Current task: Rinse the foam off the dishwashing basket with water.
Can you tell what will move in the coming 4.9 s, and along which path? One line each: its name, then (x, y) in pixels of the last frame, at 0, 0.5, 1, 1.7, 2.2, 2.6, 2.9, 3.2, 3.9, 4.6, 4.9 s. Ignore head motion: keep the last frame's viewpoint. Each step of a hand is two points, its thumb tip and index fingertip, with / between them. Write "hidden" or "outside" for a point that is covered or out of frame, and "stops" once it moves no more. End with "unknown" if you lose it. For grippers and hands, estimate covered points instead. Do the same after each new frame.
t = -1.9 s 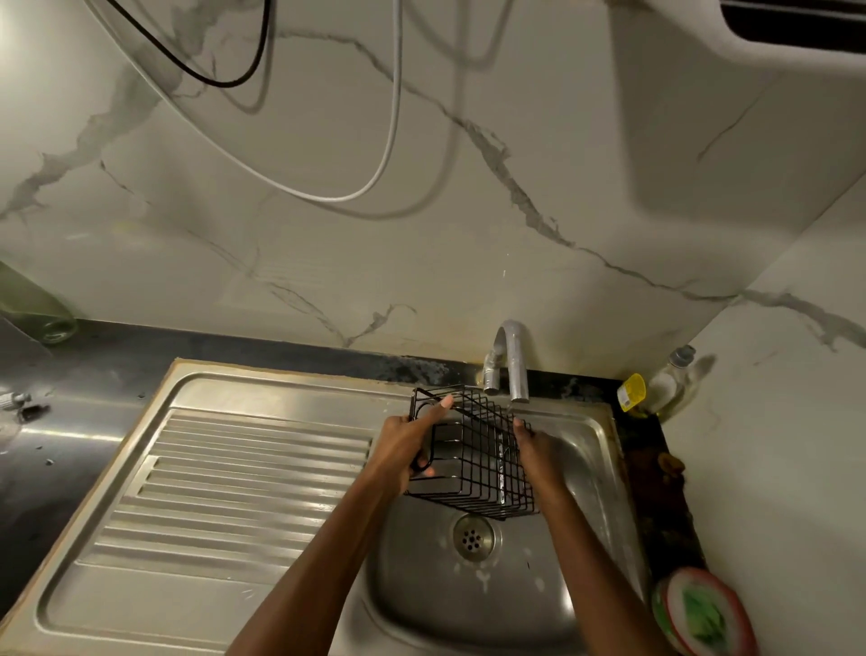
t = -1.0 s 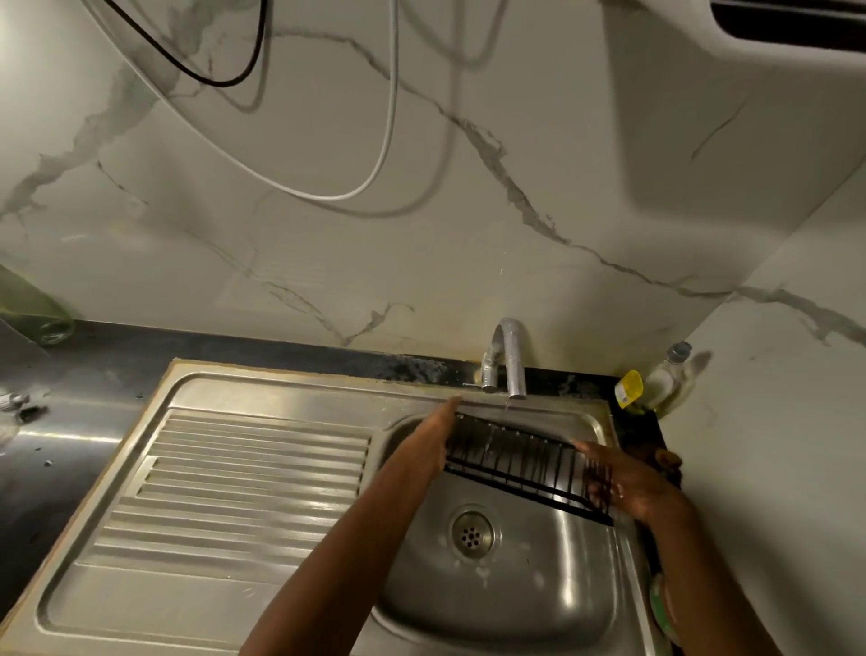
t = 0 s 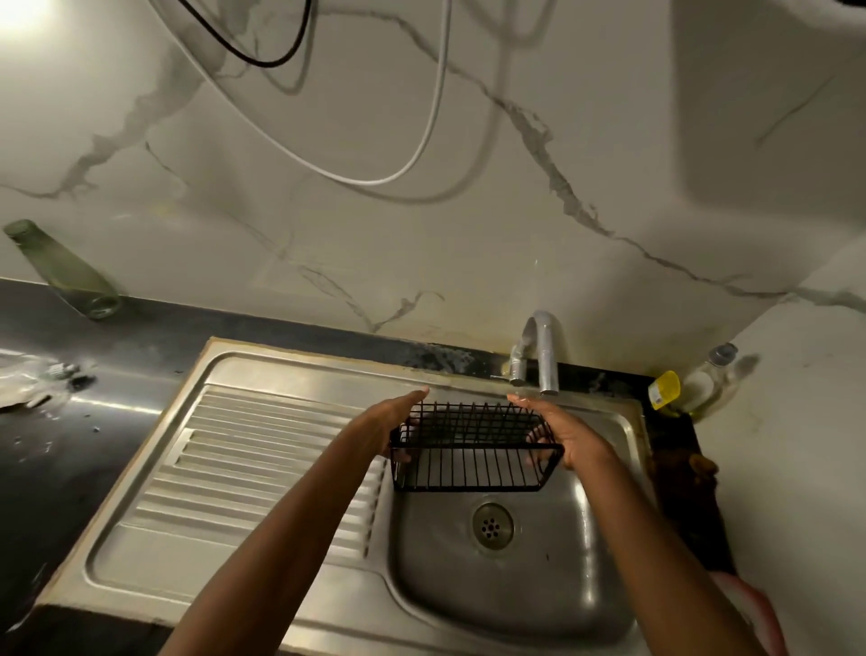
black wire basket: (475, 446) (559, 469) (539, 475) (471, 456) (517, 449) (511, 447) (507, 449) (522, 451) (503, 448) (518, 488) (545, 449)
left hand: (432, 388)/(416, 418) (520, 396)/(508, 423) (514, 403)/(493, 422) (439, 430)/(438, 434) (484, 408)/(481, 416) (483, 414)/(484, 418) (471, 417)/(470, 417) (485, 412)/(482, 418) (474, 422)/(470, 417) (491, 440)/(471, 428) (479, 401)/(484, 407)
right hand: (507, 398)/(513, 415) (607, 429)/(606, 447) (589, 429)/(583, 448) (494, 387)/(497, 396) (489, 412)/(484, 400) (518, 391)/(519, 403) (519, 381)/(513, 398) (514, 389)/(509, 404) (494, 398)/(485, 374) (580, 448)/(563, 457) (635, 457)/(637, 446)

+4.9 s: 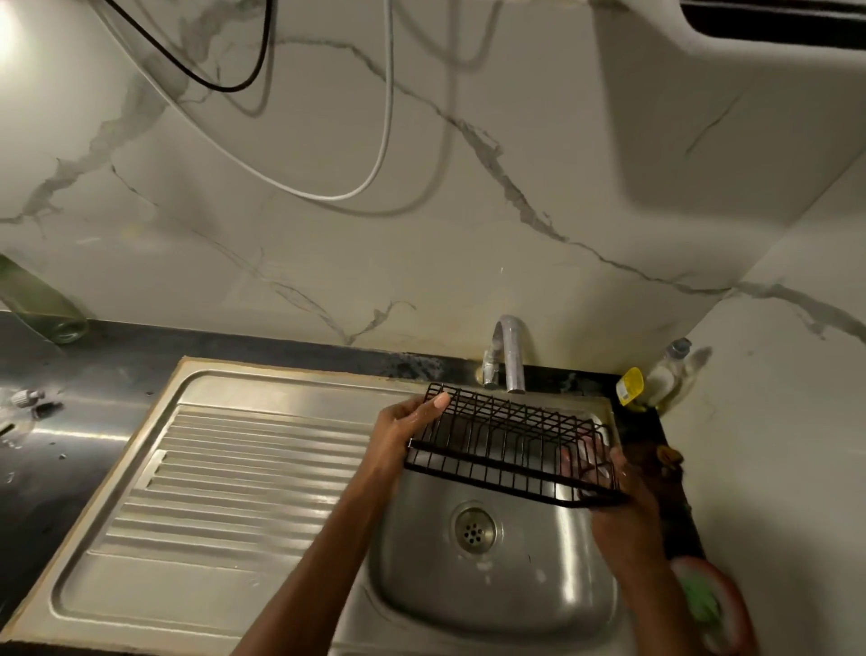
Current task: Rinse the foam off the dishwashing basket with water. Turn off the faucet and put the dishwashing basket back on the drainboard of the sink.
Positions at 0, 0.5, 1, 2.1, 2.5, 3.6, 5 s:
black wire basket: (513, 445) (503, 492) (527, 494) (492, 541) (488, 531) (501, 514) (473, 529)
left hand: (446, 401)/(453, 409) (449, 446)/(449, 449) (429, 455)/(457, 475) (439, 473)/(439, 496) (441, 481)/(442, 502) (452, 492)/(437, 492) (415, 515)/(406, 504)
right hand: (599, 449)/(600, 438) (588, 489)/(571, 479) (613, 485)/(593, 484) (552, 523)/(546, 524) (550, 513)/(549, 513) (567, 510)/(559, 503) (547, 524)/(539, 518)

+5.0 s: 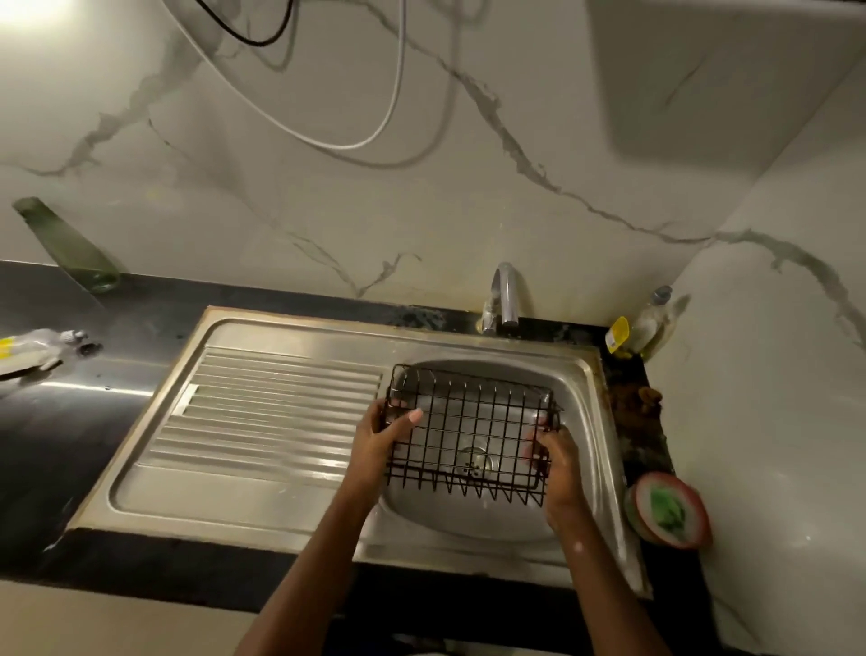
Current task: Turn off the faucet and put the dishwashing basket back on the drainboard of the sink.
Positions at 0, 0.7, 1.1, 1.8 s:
black wire basket: (470, 433) (416, 429) (323, 405) (288, 409)
left hand: (420, 417)/(412, 415) (363, 404)/(365, 414) (266, 399)/(251, 455) (251, 423)/(257, 468)
right hand: (532, 429)/(527, 429) (472, 404)/(464, 404) (361, 353)/(365, 355) (293, 345)/(290, 348)

